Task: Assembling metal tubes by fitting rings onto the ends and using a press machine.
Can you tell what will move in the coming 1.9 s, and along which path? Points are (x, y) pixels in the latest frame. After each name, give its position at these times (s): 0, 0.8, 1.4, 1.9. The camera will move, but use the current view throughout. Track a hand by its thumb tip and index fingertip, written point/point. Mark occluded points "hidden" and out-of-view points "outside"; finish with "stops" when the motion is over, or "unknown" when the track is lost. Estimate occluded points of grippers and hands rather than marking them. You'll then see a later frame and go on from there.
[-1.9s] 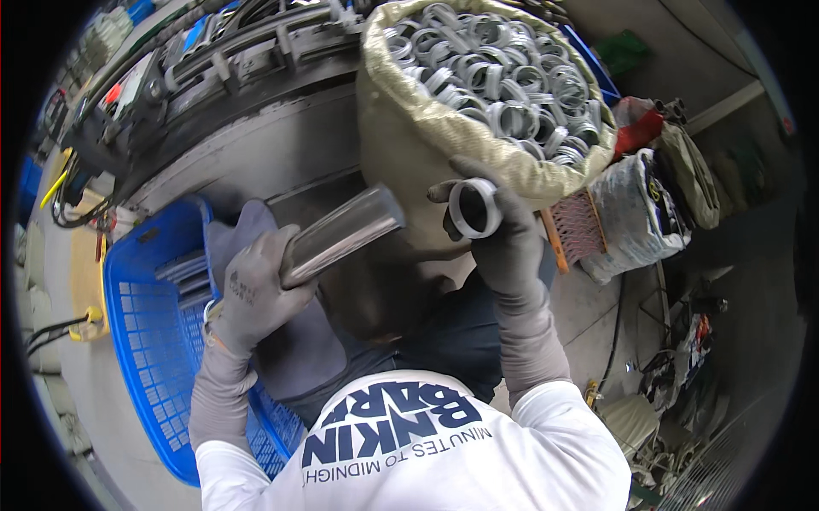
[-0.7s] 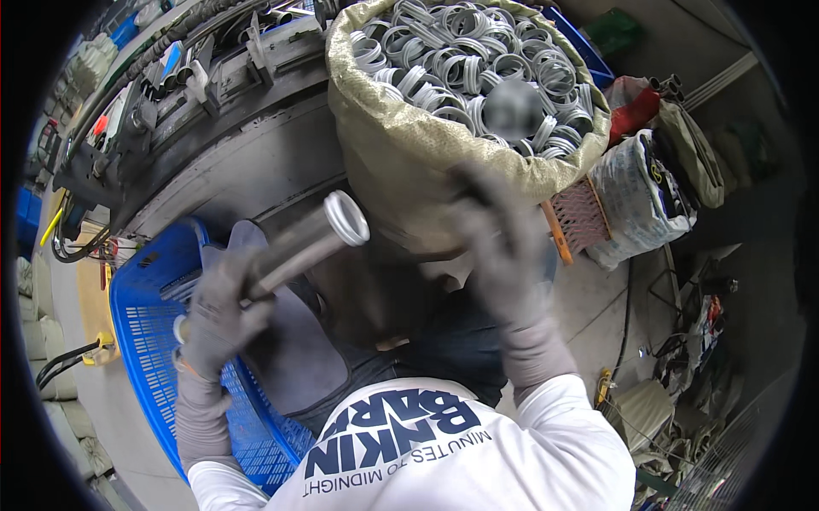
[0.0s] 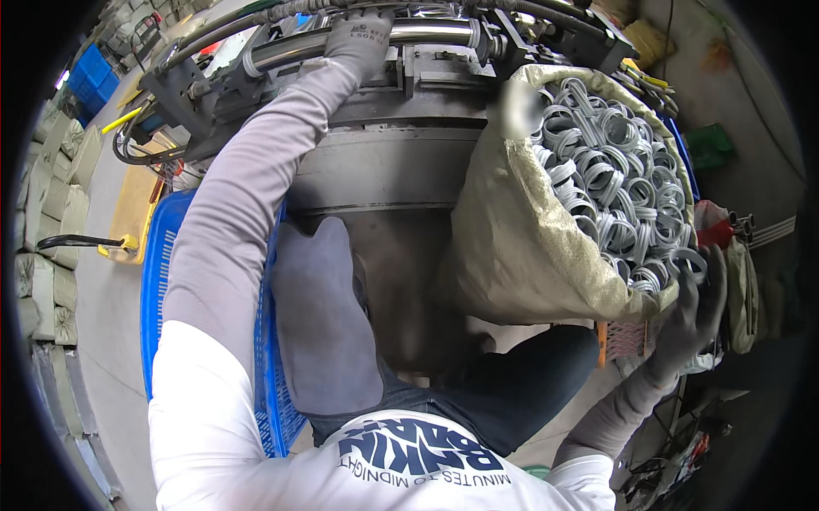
grey threaded ring: (688, 264) (444, 330) (379, 283) (378, 283)
left hand: (367, 43)/(378, 20) (237, 282)/(230, 265) (263, 312)/(259, 293) (268, 301)/(268, 297)
right hand: (682, 274)/(707, 246) (461, 318)/(443, 299) (387, 265)/(380, 264) (381, 266)/(375, 266)

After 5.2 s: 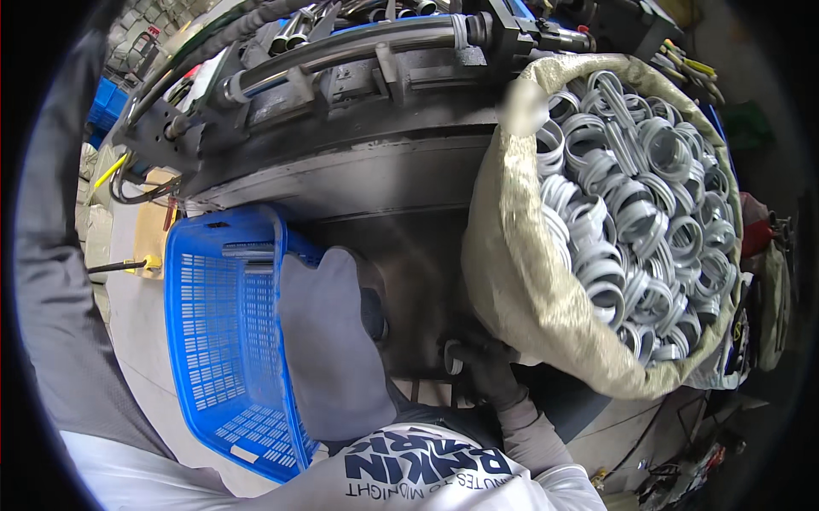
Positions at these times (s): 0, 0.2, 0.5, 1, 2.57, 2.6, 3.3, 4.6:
shiny steel tube: hidden hidden (306, 445) (342, 428) (361, 424) (366, 407) (363, 409) (365, 393)
grey threaded ring: (453, 356) (443, 402) (487, 413) (456, 410) (463, 407) (479, 410) hidden (275, 430)
right hand: (451, 356)/(445, 338) (446, 402)/(436, 383) (514, 397)/(477, 382) (436, 401)/(439, 392) (461, 400)/(463, 386) (474, 404)/(480, 389) (708, 336)/(735, 307) (716, 352)/(744, 325)

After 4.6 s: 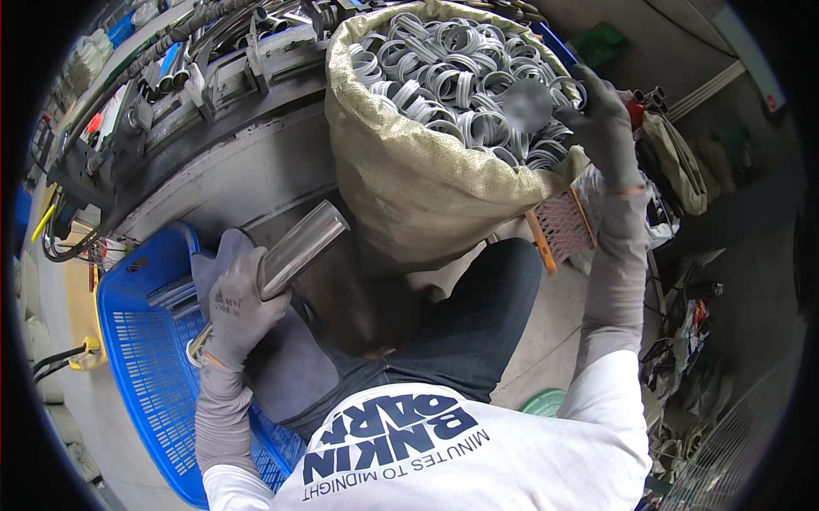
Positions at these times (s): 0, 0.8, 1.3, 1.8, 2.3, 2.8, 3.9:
shiny steel tube: (271, 275) (286, 292) (271, 290) (278, 295) (279, 300) (283, 302) (284, 308)
grey threaded ring: (568, 97) (374, 235) (377, 235) (362, 249) (370, 253) (377, 242) (375, 270)
left hand: (281, 293)/(264, 252) (289, 308)/(281, 270) (282, 302)/(271, 263) (281, 313)/(277, 273) (302, 315)/(292, 275) (298, 314)/(292, 277) (293, 320)/(283, 290)
right hand: (564, 111)/(569, 77) (408, 226)/(367, 230) (404, 223)/(367, 227) (361, 276)/(350, 229) (372, 287)/(360, 221) (384, 248)/(368, 223) (366, 300)/(358, 253)

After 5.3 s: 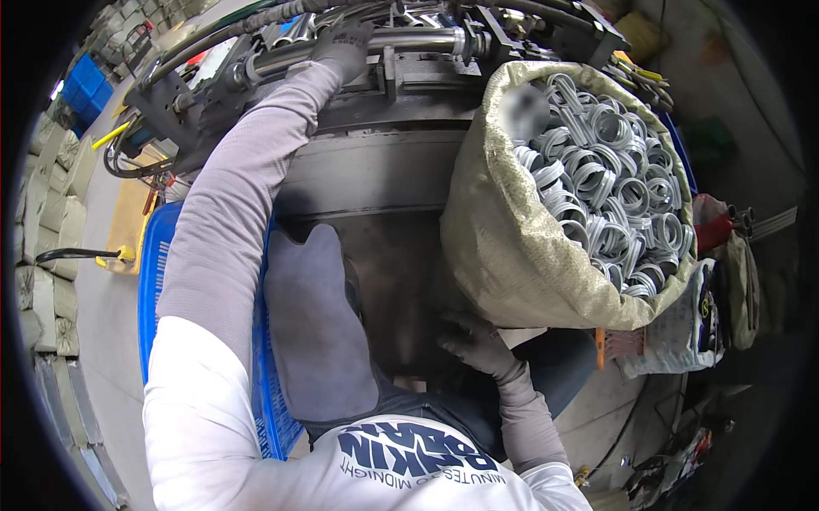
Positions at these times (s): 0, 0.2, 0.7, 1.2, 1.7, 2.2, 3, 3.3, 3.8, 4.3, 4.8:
shiny steel tube: (352, 45) (336, 55) stops
shiny steel tube: hidden hidden hidden (239, 281) (236, 305) (221, 316) (338, 358) (340, 355) (336, 351) (332, 343) (359, 340)
grey threaded ring: hidden hidden hidden hidden (328, 280) (364, 297) (447, 318) (420, 317) (428, 330) (417, 325) (494, 337)
left hand: (352, 54)/(364, 30) (359, 71)/(365, 33) (221, 329)/(212, 316) (257, 323)/(256, 314) (261, 299)/(261, 299) (231, 303)/(228, 289) (370, 363)/(375, 324) (377, 360)/(383, 320) (379, 356)/(383, 316) (379, 351)/(381, 312) (370, 379)/(368, 338)
right hand: (442, 343)/(443, 314) (509, 377)/(500, 336) (574, 157)/(570, 129) (433, 248)/(460, 185) (334, 256)/(327, 263) (378, 268)/(338, 274) (474, 300)/(440, 292) (440, 315)/(428, 293) (430, 318)/(414, 305) (420, 312)/(412, 299) (499, 315)/(487, 304)

